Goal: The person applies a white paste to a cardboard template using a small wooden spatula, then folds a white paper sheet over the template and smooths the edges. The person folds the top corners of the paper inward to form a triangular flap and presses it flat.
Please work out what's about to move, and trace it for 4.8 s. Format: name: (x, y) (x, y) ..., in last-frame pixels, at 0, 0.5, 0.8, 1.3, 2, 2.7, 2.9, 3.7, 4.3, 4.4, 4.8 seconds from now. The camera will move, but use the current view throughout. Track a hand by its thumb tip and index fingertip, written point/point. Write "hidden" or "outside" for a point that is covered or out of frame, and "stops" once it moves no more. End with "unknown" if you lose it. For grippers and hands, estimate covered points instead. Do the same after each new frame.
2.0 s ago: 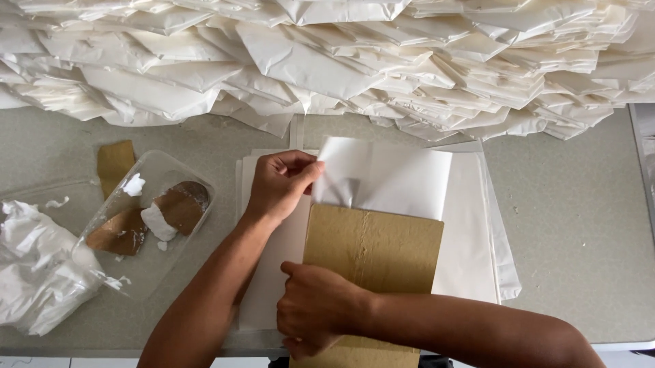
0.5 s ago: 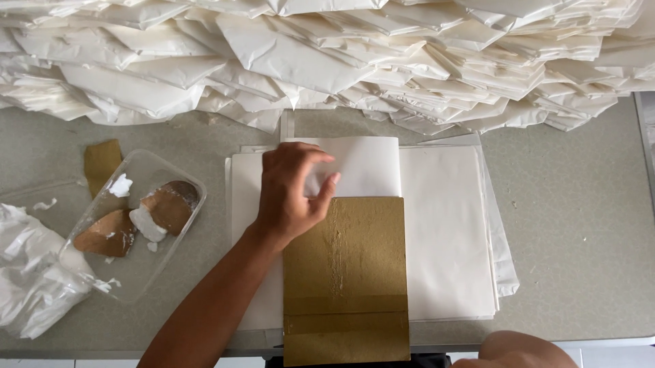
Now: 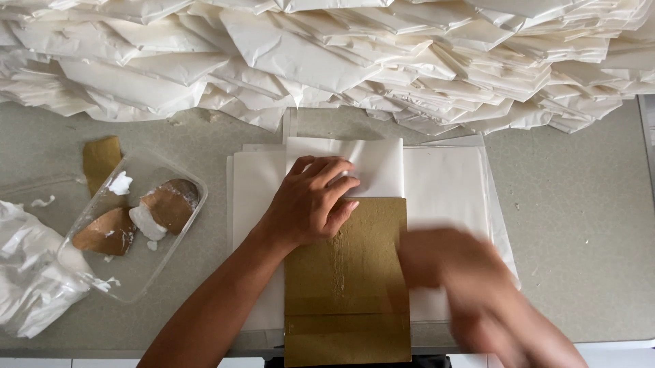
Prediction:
gold cardboard template: (346, 278) (348, 278) (348, 277) (347, 277) (348, 278) (348, 278) (347, 278) (363, 269) (361, 324) stops
folded white paper sheet: (363, 171) (353, 171) (353, 171) (355, 171) (356, 170) (355, 172) (354, 172) (363, 167) (360, 194) (360, 194) (350, 193)
left hand: (351, 200)/(354, 185) (355, 200)/(345, 204) (351, 193)/(344, 202) (351, 191)/(343, 199) (359, 199)/(354, 197) (347, 196)/(340, 204) (349, 193)/(339, 201) (291, 162)/(322, 183) (341, 200)/(326, 207) (344, 197)/(330, 204) (336, 182)/(330, 186)
right hand: (460, 303)/(400, 287) (370, 188)/(375, 188) (366, 201)/(371, 206) (367, 193)/(376, 193) (363, 199)/(369, 196) (363, 199)/(366, 194) (365, 194)/(376, 193) (401, 190)/(418, 197) (393, 246)/(389, 233) (382, 218)/(382, 202) (360, 205)/(356, 188)

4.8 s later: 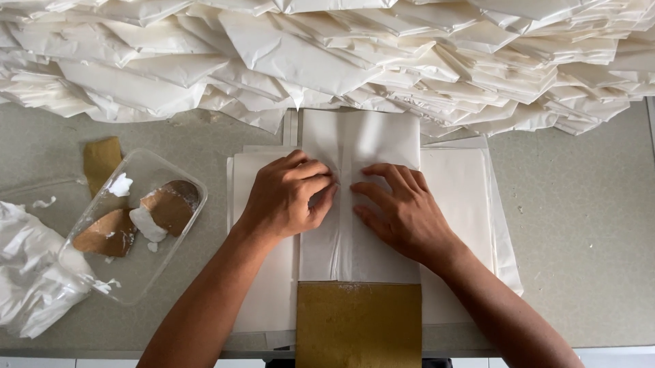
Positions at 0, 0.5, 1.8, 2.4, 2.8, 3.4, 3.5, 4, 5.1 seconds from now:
folded white paper sheet: (350, 196) (352, 197) (358, 212) (360, 211) stops
left hand: (336, 185)/(331, 189) (334, 186)/(330, 189) (337, 190)/(335, 177) (331, 185)/(333, 156) (332, 186)/(337, 151) (334, 185)/(334, 144) (335, 185)/(333, 143) (337, 188)/(348, 155) (339, 257)/(349, 171)
right hand: (360, 208)/(356, 191) (347, 207)/(345, 174) (339, 175)/(342, 141) (366, 168)/(372, 131) (371, 147)/(379, 118) (380, 163)/(379, 149) (374, 178)/(370, 167) (386, 172)/(394, 144) (377, 187)/(388, 148)

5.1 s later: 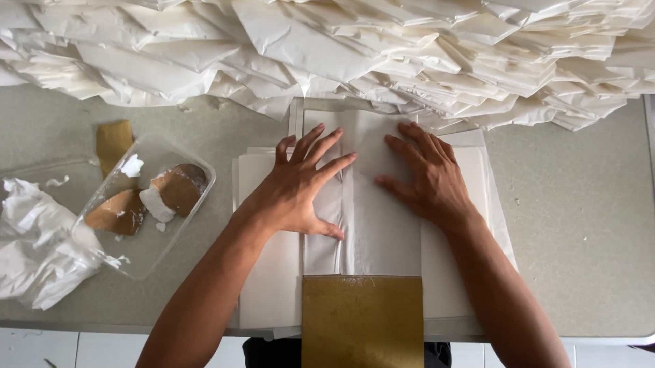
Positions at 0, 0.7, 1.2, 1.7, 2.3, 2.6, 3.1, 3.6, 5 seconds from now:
left hand: (340, 242)/(352, 160) (325, 160)/(308, 125) (338, 170)/(332, 141) (333, 164)/(335, 142) (328, 159)/(329, 151) (337, 168)/(344, 152) (339, 165)/(342, 153) (336, 163)/(341, 145) (322, 158)/(325, 140)
right hand: (379, 176)/(390, 139) (393, 153)/(405, 125) (366, 152)/(374, 140) (370, 159)/(377, 145) (365, 160)/(376, 150) (369, 164)/(368, 158) (370, 162)/(374, 161) (358, 159)/(378, 134) (364, 163)/(353, 131)

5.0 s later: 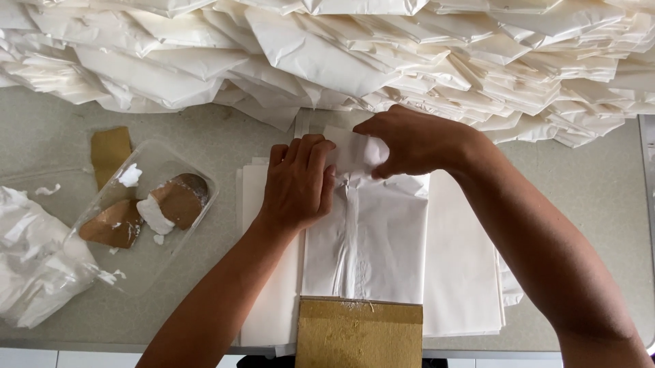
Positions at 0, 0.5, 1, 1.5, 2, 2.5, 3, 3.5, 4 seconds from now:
folded white paper sheet: (365, 213) (363, 203) (374, 202) (372, 205) (382, 204) (364, 197) (359, 203) stops
left hand: (330, 169)/(332, 150) (331, 171)/(323, 146) (354, 195)/(366, 182) (388, 216)/(406, 201) (363, 213)/(376, 192) (327, 189)/(336, 177) (328, 174)/(329, 167) (319, 170)/(321, 181) (340, 197)/(344, 200)
right hand: (373, 175)/(361, 142) (354, 168)/(353, 142) (369, 155)/(376, 132) (367, 155)/(391, 156) (376, 164)/(382, 161) (388, 163)/(380, 158) (377, 192)/(369, 161) (400, 179)/(399, 178) (394, 188)/(385, 184)

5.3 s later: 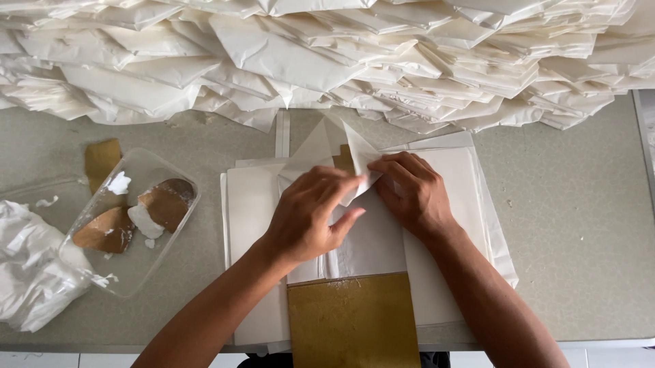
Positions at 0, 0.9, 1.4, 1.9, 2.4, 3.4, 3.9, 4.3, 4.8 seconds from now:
folded white paper sheet: (358, 201) (341, 200) (341, 198) (343, 202) (346, 204) (347, 204) (347, 203) (344, 204) (337, 204)
left hand: (357, 207)/(364, 179) (316, 193)/(317, 201) (324, 196)/(334, 191) (330, 214)/(338, 175) (334, 222)/(347, 180) stops
right hand: (381, 175)/(372, 170) (366, 194)/(357, 192) (370, 211)/(355, 212) (373, 199)/(351, 218) (389, 168)/(392, 148) (371, 199)/(380, 185) (379, 198)/(380, 179) (384, 185)/(379, 166) (361, 156)/(341, 138)

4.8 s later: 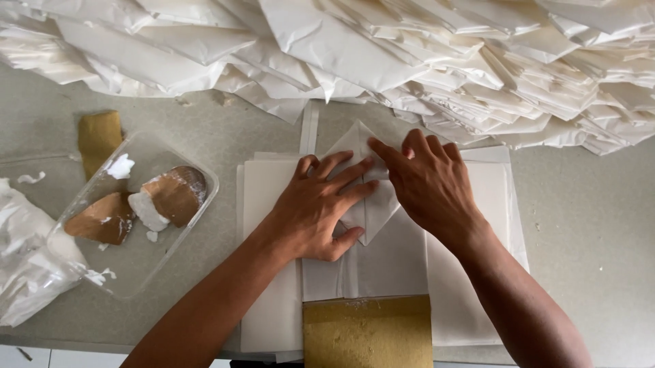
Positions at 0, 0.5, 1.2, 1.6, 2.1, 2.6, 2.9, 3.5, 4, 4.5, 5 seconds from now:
left hand: (357, 232)/(379, 185) (356, 232)/(376, 187) (358, 235)/(379, 188) (358, 234)/(377, 188) (358, 233)/(378, 188) (358, 234)/(380, 187) (358, 234)/(380, 187) (360, 234)/(377, 190) (361, 235)/(369, 191) (360, 235)/(375, 191) (344, 183)/(352, 164)
right hand: (396, 164)/(376, 141) (396, 165)/(375, 143) (407, 166)/(396, 153) (381, 137)/(367, 126) (425, 174)/(411, 164) (414, 167)/(399, 154) (388, 138)/(370, 129) (447, 191)/(430, 188) (354, 161)/(344, 148) (369, 142)/(362, 119) (379, 157)/(360, 139)

